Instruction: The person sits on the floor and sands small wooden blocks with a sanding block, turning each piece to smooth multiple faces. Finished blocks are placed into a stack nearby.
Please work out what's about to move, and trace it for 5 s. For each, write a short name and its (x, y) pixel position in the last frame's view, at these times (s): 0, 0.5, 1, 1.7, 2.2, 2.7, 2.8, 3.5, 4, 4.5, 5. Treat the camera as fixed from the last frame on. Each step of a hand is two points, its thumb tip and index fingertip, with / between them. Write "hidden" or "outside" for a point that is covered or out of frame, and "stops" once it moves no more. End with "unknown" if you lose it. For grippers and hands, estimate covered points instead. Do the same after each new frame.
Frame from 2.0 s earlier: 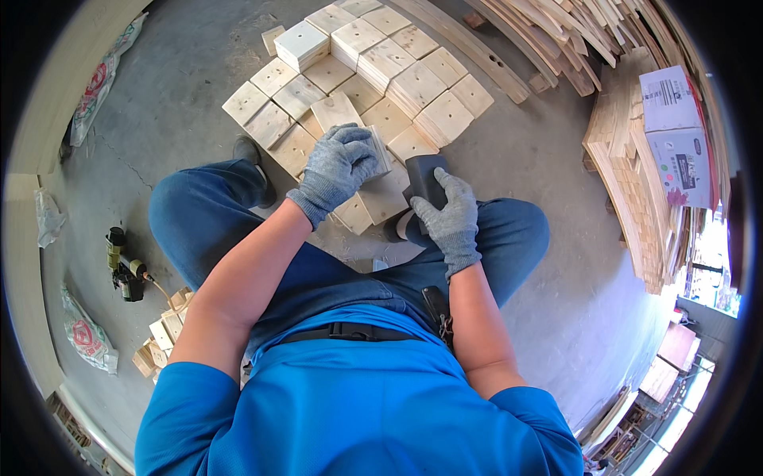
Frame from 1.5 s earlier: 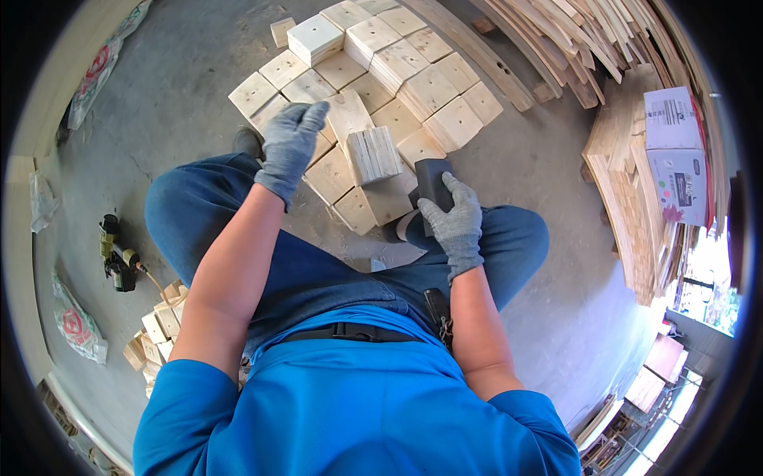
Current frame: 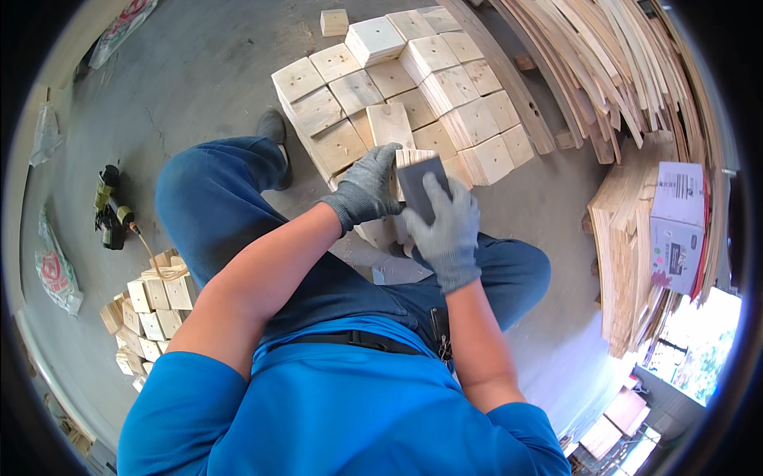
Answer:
dark sanding block: (422, 186) (418, 129) (427, 207) (426, 206) (468, 189) (516, 139) (520, 136) (517, 126) (505, 127) stops
layered wooden block: (409, 164) (404, 171) (415, 171) (414, 171) (409, 155) (372, 112) (374, 104) (395, 70) stops
left hand: (402, 206)/(396, 146) (406, 206)/(393, 145) (405, 208)/(398, 148) (402, 208)/(397, 148) (405, 190)/(389, 132) (369, 117)/(363, 109) (368, 103)/(364, 104) (381, 60)/(367, 71) (382, 106)/(375, 47) (384, 99)/(384, 49) (378, 98)/(371, 48)
right hand: (411, 211)/(430, 175) (406, 156)/(424, 125) (418, 232)/(435, 195) (415, 234)/(435, 197) (449, 211)/(481, 183) (500, 155)/(528, 135) (503, 152)/(530, 133) (499, 141)/(523, 128) (488, 142)/(513, 127) stops

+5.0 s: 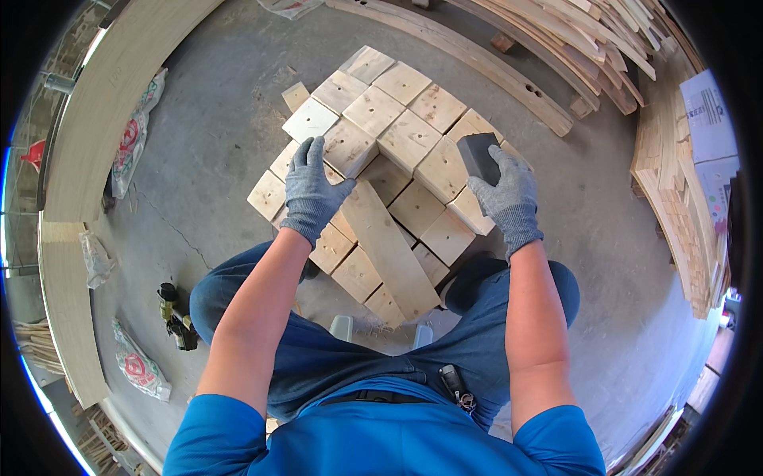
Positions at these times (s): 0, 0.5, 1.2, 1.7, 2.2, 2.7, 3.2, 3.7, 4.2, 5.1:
left hand: (349, 181)/(317, 137) (321, 194)/(292, 169) (277, 203)/(272, 191) (276, 216)/(278, 206) (285, 209)/(285, 200) (311, 152)/(312, 162) (317, 144)/(316, 157) (312, 148)/(311, 158) (220, 175)/(221, 174) (231, 210)/(214, 188)
right hand: (474, 182)/(495, 148) (474, 176)/(496, 142) (504, 204)/(524, 180) (482, 252)/(499, 228) (439, 261)/(451, 236) (424, 269)/(434, 243) (418, 280)/(428, 252) (415, 284)/(424, 253) (405, 283)/(412, 253) (423, 279)/(433, 250)

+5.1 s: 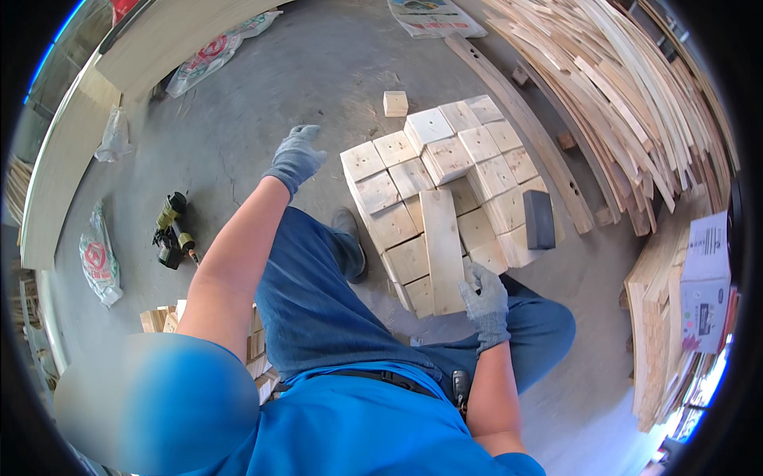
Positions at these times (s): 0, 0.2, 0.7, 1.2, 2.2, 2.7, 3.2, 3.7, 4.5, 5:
layered wooden block: (395, 104) (395, 104) (395, 104) (395, 104) (398, 104) (399, 116) (405, 135) (388, 121) (362, 90) (449, 120)
layered wooden block: hidden hidden (424, 133) (424, 133) (424, 133) (424, 133) (424, 133) (426, 137) (402, 61) (501, 110)
left hand: (323, 153)/(315, 127) (327, 151)/(318, 125) (327, 116)/(319, 99) (377, 108)/(370, 88) (391, 116)/(395, 87) (391, 126)/(395, 101) (400, 142)/(423, 119) (408, 136)/(430, 124) (379, 81)/(387, 40) (468, 119)/(495, 84)
right hand: (460, 284)/(475, 266) (465, 276)/(484, 252) (439, 233)/(463, 200) (430, 244)/(453, 218) (426, 263)/(439, 251) (425, 257)/(437, 248) (425, 254)/(438, 248) (423, 249)/(434, 243) (430, 228)/(444, 209) (425, 223)/(440, 204)

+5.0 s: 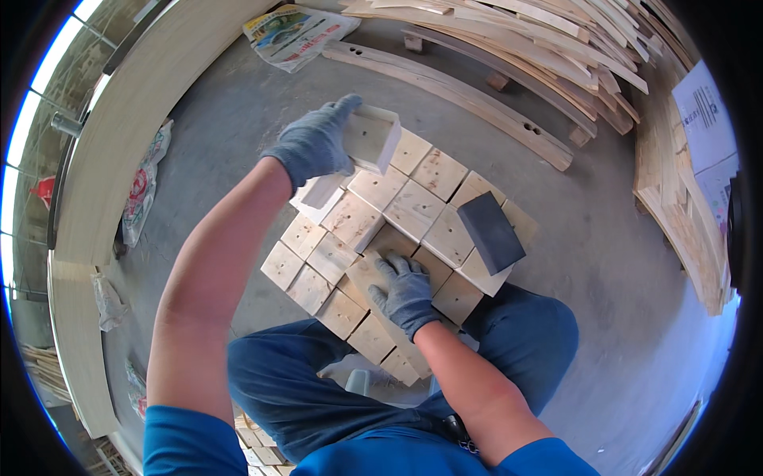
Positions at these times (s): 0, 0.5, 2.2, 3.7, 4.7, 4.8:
layered wooden block: (322, 189) (356, 193) (345, 181) stops
layered wooden block: (371, 137) (400, 148) (394, 151) stops
layered wooden block: hidden hidden (260, 226) (351, 329) (356, 322) (357, 324)
left hand: (347, 167)/(356, 102) (385, 169)/(375, 106) (258, 248)/(246, 214) (359, 338)/(324, 300) (358, 334)/(321, 289) (359, 336)/(322, 289)
right hand: (374, 288)/(380, 260) (377, 290)/(384, 262) (383, 293)/(392, 261) (407, 337)/(423, 303) (401, 336)/(413, 301) (402, 335)/(412, 301)

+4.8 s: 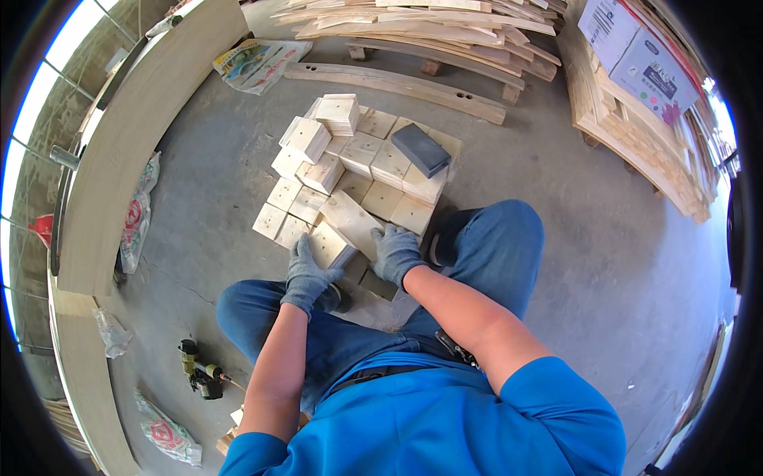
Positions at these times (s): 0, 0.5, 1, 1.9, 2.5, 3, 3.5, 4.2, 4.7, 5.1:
flat wooden plank: (356, 226) (356, 226) (356, 226) (356, 226) (356, 226) (356, 226) (356, 247) stops
layered wooden block: (331, 245) (330, 246) (333, 241) (289, 249) (289, 253) (303, 248) (288, 250) stops
left hand: (339, 271)/(303, 235) (341, 266)/(305, 228) (349, 257)/(317, 224) (294, 249)/(274, 242) (294, 252)/(274, 247) (309, 248)/(288, 241) (292, 247)/(281, 243) stops
right hand: (376, 263)/(378, 232) (376, 262)/(377, 231) (375, 263)/(379, 230) (370, 271)/(374, 236) (361, 274)/(362, 240) (363, 276)/(365, 237) (372, 281)/(379, 247) (370, 283)/(377, 242) (377, 276)/(383, 237) (375, 275)/(377, 239)

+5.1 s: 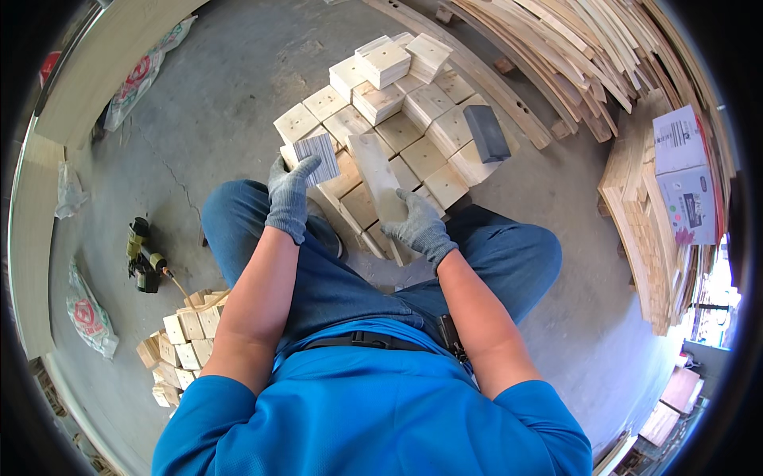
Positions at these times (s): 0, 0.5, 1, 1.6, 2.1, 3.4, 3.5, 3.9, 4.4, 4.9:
dark sanding block: (486, 133) (486, 133) (486, 133) (486, 133) (486, 133) (486, 133) (486, 133) (485, 132) (482, 125) (416, 148)
flat wooden plank: (384, 193) (376, 176) (423, 160) (349, 161) (346, 162) (346, 145) stops
layered wooden block: (311, 159) (280, 157) (300, 146) (288, 151) (289, 149) (346, 148) (351, 149) (360, 168) stops
left hand: (318, 157)/(307, 149) (276, 154)/(273, 149) (296, 143)/(293, 141) (286, 148)/(285, 146) (287, 147)/(284, 144) (359, 164)/(329, 133) (364, 169)/(332, 134) (367, 196)/(334, 151) (363, 196)/(331, 155) (365, 196)/(338, 154)
right hand: (385, 227)/(400, 192) (393, 219)/(406, 176) (428, 209)/(449, 170) (352, 191)/(370, 154) (344, 194)/(364, 160) (482, 180)/(500, 165) (481, 179)/(502, 163) (480, 157)/(509, 129) (472, 144)/(496, 119) (413, 176)/(429, 138)

